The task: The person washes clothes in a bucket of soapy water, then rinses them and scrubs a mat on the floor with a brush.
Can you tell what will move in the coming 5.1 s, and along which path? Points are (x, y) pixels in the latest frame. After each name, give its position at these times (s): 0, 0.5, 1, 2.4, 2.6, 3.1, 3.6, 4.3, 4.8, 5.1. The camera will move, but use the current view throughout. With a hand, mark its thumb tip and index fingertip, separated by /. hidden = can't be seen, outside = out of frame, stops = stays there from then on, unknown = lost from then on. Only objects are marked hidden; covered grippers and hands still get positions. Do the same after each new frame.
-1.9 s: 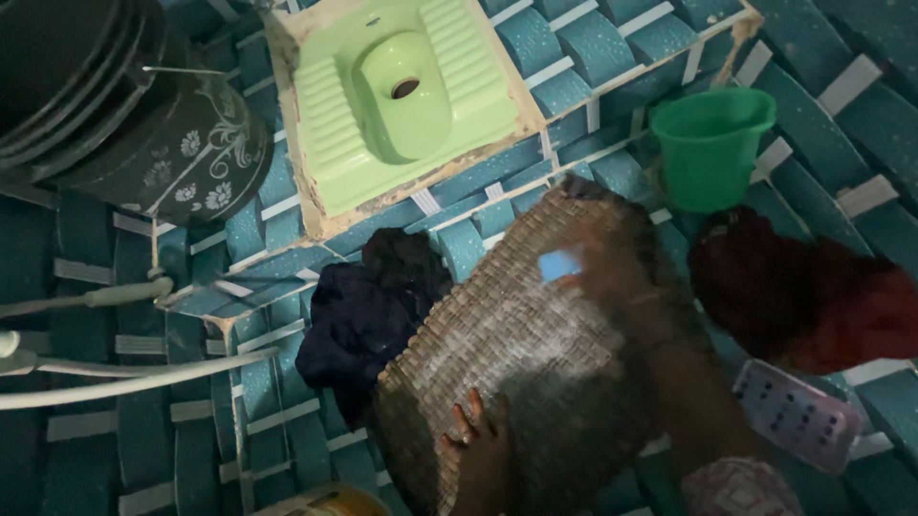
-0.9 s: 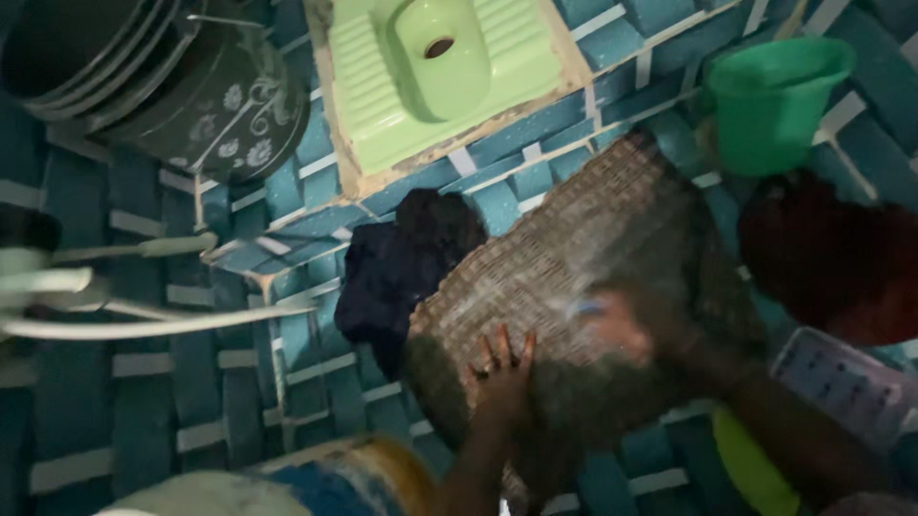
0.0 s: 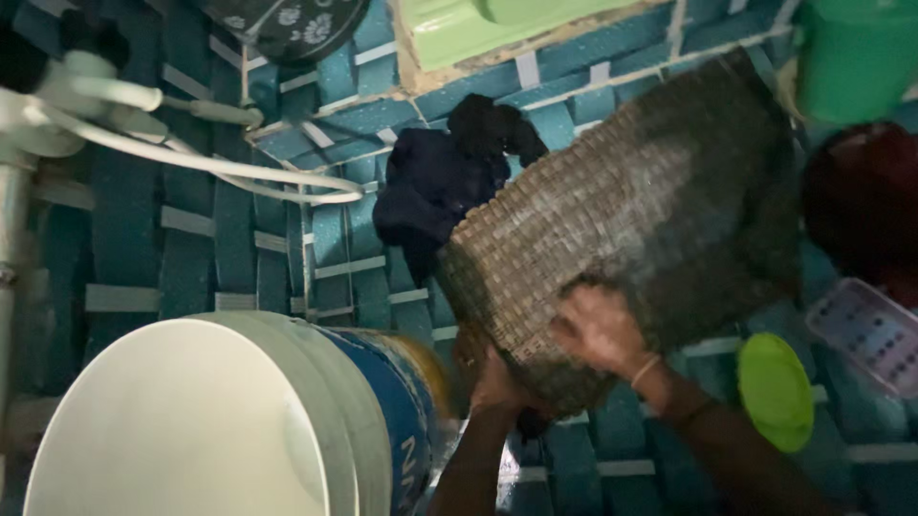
brown checkered cloth: (624, 236) (628, 240) (626, 239) (643, 238) (643, 238) (643, 238) (648, 249) (667, 216) (649, 178) (638, 220)
blue soap bar: (635, 272) (596, 293) (557, 314) (728, 235) (728, 235) hidden hidden hidden hidden hidden
left hand: (553, 411)/(476, 330) (540, 376)/(482, 327) (510, 354)/(482, 316) (547, 338)/(545, 306) (543, 335)/(541, 308) (549, 342)/(548, 298) (538, 271)/(485, 263) (529, 243)/(539, 208) (584, 303)/(613, 288) (569, 369)/(574, 354)
right hand: (555, 324)/(567, 306) (494, 323)/(482, 304) (551, 320)/(545, 296) (588, 240)/(606, 209) (542, 236)/(535, 197) (664, 241)/(694, 215) (676, 255)/(675, 232) (670, 112)/(658, 100) (788, 123)/(844, 112) (577, 269)/(581, 249)

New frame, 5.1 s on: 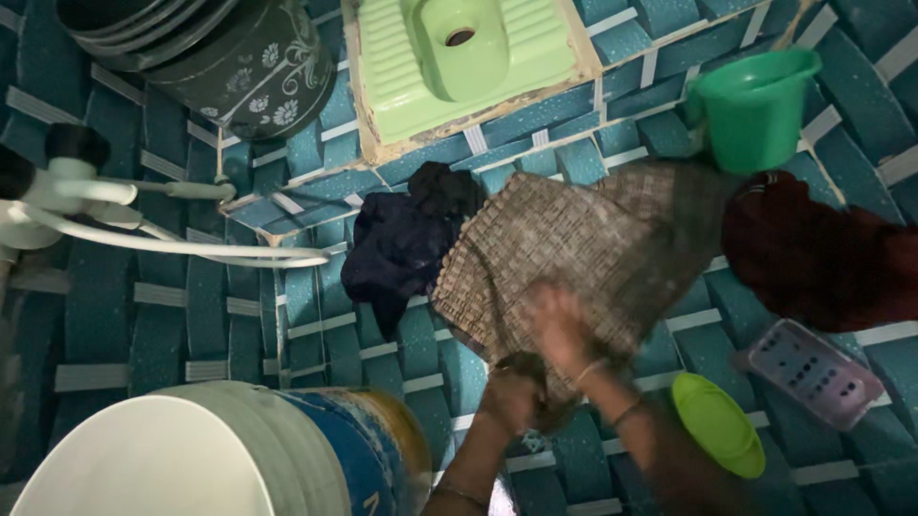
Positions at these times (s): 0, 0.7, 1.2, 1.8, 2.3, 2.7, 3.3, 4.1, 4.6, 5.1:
brown checkered cloth: (574, 272) (540, 305) (540, 305) (540, 305) (540, 343) (537, 335) (541, 306) stops
blue soap bar: hidden (575, 273) (501, 293) (564, 235) (577, 307) (577, 307) (576, 263) (576, 203) (604, 208) (668, 263)
left hand: (530, 418)/(535, 401) (482, 393)/(469, 349) (497, 386)/(470, 350) (498, 389)/(479, 350) (470, 402)/(462, 384) (505, 385)/(487, 321) (504, 389)/(492, 341) (503, 381)/(491, 342) (510, 402)/(492, 346) (523, 412)/(503, 351)
right hand: (529, 319)/(530, 300) (560, 295)/(556, 271) (502, 322)/(479, 306) (545, 241)/(552, 213) (578, 316)/(572, 278) (582, 258)/(589, 231) (538, 318)/(538, 284) (587, 199)/(594, 182) (600, 214)/(620, 190) (619, 312)/(634, 298)

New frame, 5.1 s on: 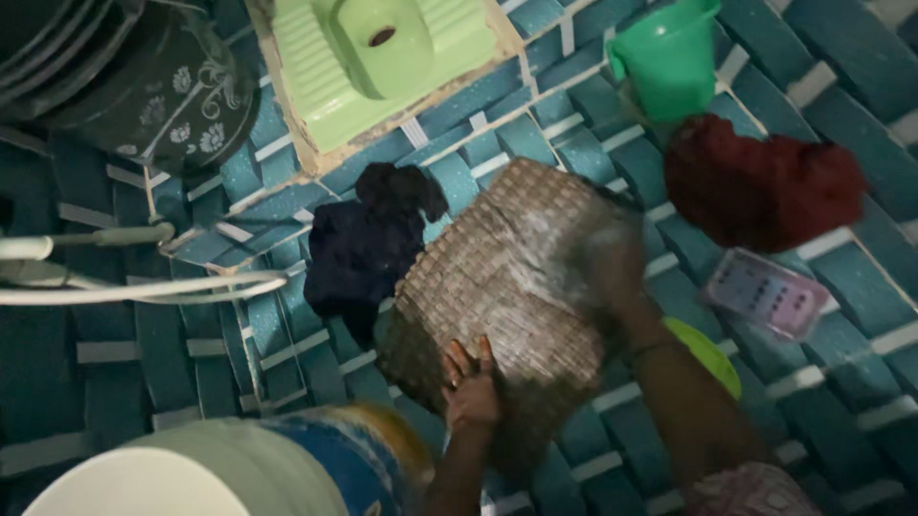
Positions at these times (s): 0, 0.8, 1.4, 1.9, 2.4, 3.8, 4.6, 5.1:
brown checkered cloth: (509, 294) (508, 327) (499, 321) (496, 310) (496, 310) (516, 277) (519, 275) (528, 278)
blue soap bar: (617, 220) (753, 300) stops
lime green scrub brush: (706, 358) (706, 358) (572, 273) (473, 287) (545, 215) (564, 259) (468, 357) (458, 347)
left hand: (510, 393)/(479, 338) (469, 457)/(451, 382) (485, 458)/(459, 417) (491, 418)/(464, 401) (499, 419)/(470, 399) (470, 381)/(465, 348) (514, 416)/(496, 359) (450, 367)/(440, 330)
right hand: (582, 277)/(594, 260) (510, 427)/(506, 395) (554, 304)/(581, 263) (483, 317)/(463, 289) (519, 271)/(519, 248) (552, 290)/(552, 255) (491, 359)/(471, 320) (488, 338)/(483, 299)

